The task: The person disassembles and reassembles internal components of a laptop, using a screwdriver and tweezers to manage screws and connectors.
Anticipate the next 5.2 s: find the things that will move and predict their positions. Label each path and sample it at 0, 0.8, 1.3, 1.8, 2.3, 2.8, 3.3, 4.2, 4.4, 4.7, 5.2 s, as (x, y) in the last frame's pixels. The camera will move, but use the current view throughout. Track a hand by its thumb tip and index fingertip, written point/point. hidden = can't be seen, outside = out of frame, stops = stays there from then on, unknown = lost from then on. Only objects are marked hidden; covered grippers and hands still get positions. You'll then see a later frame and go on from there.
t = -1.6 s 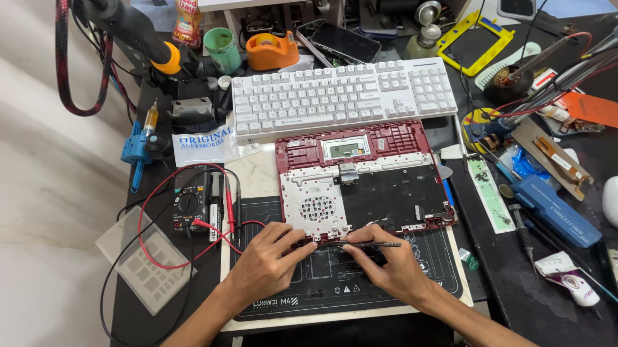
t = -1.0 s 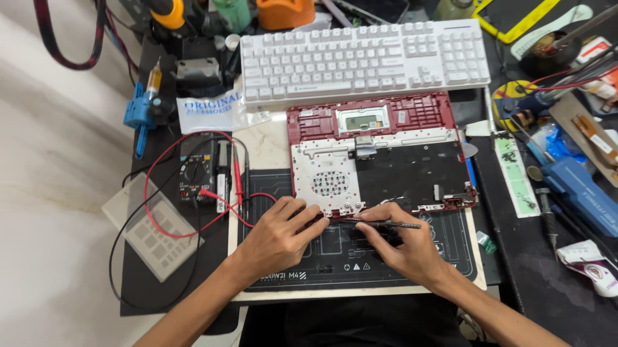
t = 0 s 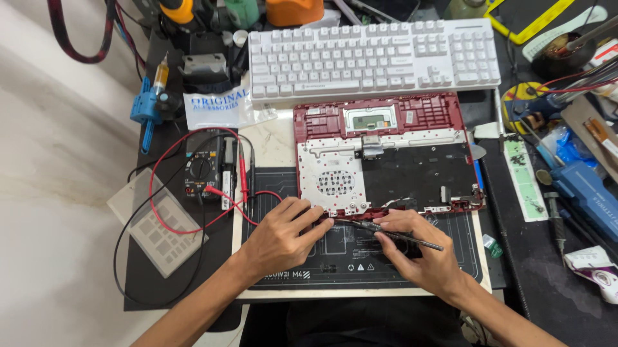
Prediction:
metal tweezers: (394, 233) (397, 235) (396, 234) (397, 232) (396, 224) (396, 225) (397, 225) (407, 229) (408, 230) (408, 228) (403, 232)
left hand: (314, 233)/(327, 219) (318, 235)/(335, 217) (318, 237)/(336, 216) (318, 236)/(338, 218) (321, 237)/(343, 217) (324, 237)/(344, 217) (322, 235)/(344, 218) (321, 237)/(344, 221) (321, 238)/(344, 221) (321, 236)/(345, 220) (320, 236)/(344, 216)

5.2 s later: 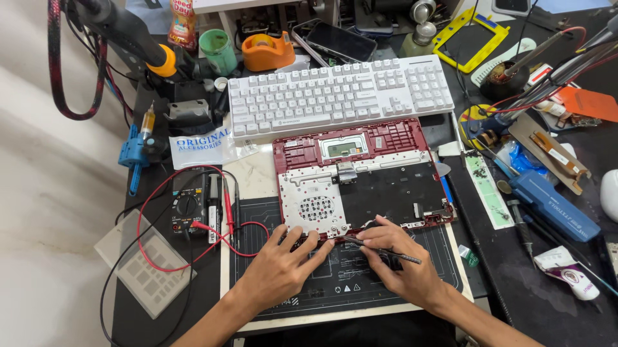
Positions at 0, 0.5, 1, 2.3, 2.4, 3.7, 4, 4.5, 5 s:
metal tweezers: (383, 251) (382, 248) (384, 252) (389, 248) (387, 248) (390, 248) (390, 244) (440, 222) (399, 235)
left hand: (306, 262)/(328, 240) (311, 263)/(328, 240) (307, 262)/(329, 243) (310, 269)/(331, 243) (311, 269)/(331, 242) (311, 267)/(330, 244) (313, 267)/(331, 244) (329, 267)/(340, 248) (333, 266)/(341, 244)
right hand: (366, 253)/(368, 242) (366, 250)/(368, 242) (368, 256)/(369, 247) (371, 253)/(373, 246) (370, 254)/(372, 246) (370, 252)/(372, 244) (370, 249)/(372, 240) (435, 227)/(426, 232) (374, 249)/(373, 238)

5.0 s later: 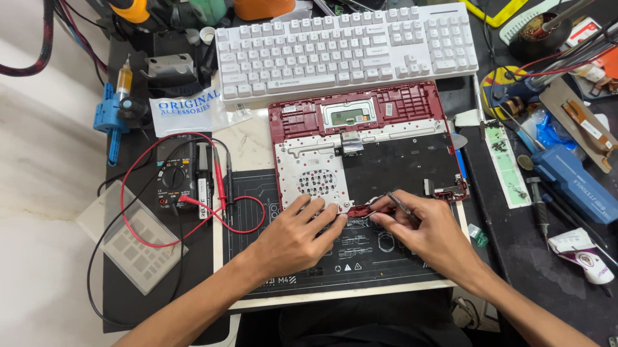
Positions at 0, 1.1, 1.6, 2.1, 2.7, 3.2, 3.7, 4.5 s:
metal tweezers: (403, 207) (375, 211) (373, 219) (380, 221) (381, 220) (377, 222) (424, 204) (434, 221)
left hand: (331, 239)/(341, 216) (331, 237)/(350, 213) (330, 234)/(346, 210) (329, 236)/(348, 211) (330, 234)/(345, 210) (330, 235)/(343, 211) (329, 234)/(347, 208) (365, 237)/(394, 219)
right hand: (375, 221)/(375, 210) (367, 223)/(368, 206) (363, 220)/(362, 201) (366, 221)/(365, 205) (370, 225)/(359, 205) (368, 223)/(355, 205) (401, 213)/(404, 195) (455, 238)/(436, 216)

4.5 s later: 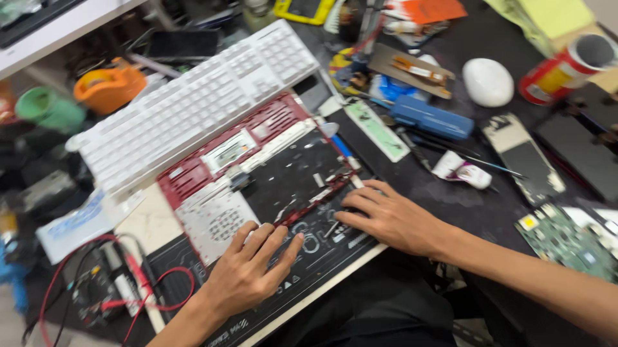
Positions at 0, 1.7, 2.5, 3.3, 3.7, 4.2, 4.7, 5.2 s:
green laptop motherboard: (570, 246) (536, 208) (247, 161) (254, 172) (253, 177) (269, 180) (285, 183) (285, 181)
left hand: (285, 264)/(298, 237) (515, 289)/(519, 227) (208, 174)/(201, 156) (220, 187)/(219, 169) (223, 188)/(221, 169) (239, 194)/(232, 168) (256, 199)/(252, 174) (251, 192)/(257, 187)
right hand: (363, 225)/(338, 214) (578, 152)/(548, 143) (315, 201)/(306, 174) (320, 204)/(310, 183) (327, 207)/(322, 193) (346, 213)/(340, 213) (353, 225)/(339, 212) (355, 222)/(338, 209)

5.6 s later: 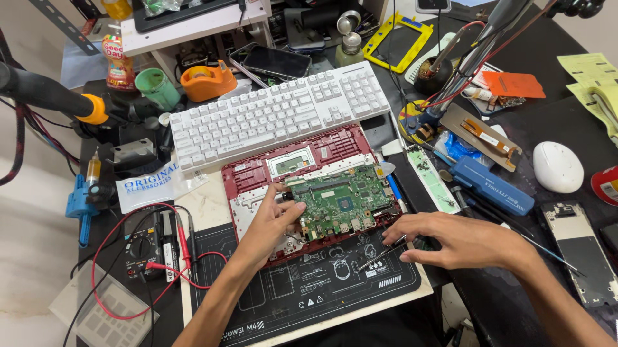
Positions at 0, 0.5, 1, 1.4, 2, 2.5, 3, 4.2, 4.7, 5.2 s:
green laptop motherboard: (341, 201) (342, 204) (340, 205) (337, 206) (337, 209) (336, 211) (337, 213) (341, 210) stops
left hand: (302, 204)/(297, 190) (291, 199)/(295, 191) (291, 199)/(298, 192) (292, 201)/(297, 194) (283, 198)/(280, 173) (276, 193)/(273, 168) (273, 192)/(282, 183) (284, 203)/(279, 201) (295, 209)/(290, 210) (294, 209)/(289, 209)
right hand: (400, 259)/(383, 243) (388, 250)/(375, 234) (338, 241)/(325, 186) (328, 249)/(310, 187) (332, 252)/(311, 191) (328, 251)/(310, 189) (331, 257)/(311, 191) (396, 189)/(395, 175) (390, 198)/(391, 185) (396, 193)/(395, 187)

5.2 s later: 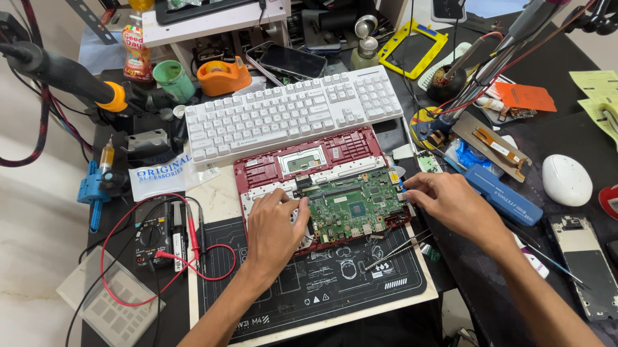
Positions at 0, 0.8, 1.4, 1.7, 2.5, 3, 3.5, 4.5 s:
left hand: (307, 203)/(301, 203) (305, 203)/(299, 211) (306, 204)/(299, 211) (296, 194)/(290, 199) (285, 177)/(274, 163) (279, 175)/(266, 163) (272, 223)/(265, 200) (314, 265)/(319, 247)
right hand: (408, 193)/(406, 187) (406, 193)/(402, 188) (406, 193)/(402, 187) (402, 194)/(402, 185) (333, 289)/(314, 270) (323, 305)/(305, 282) (400, 206)/(396, 196) (403, 255)/(397, 238)

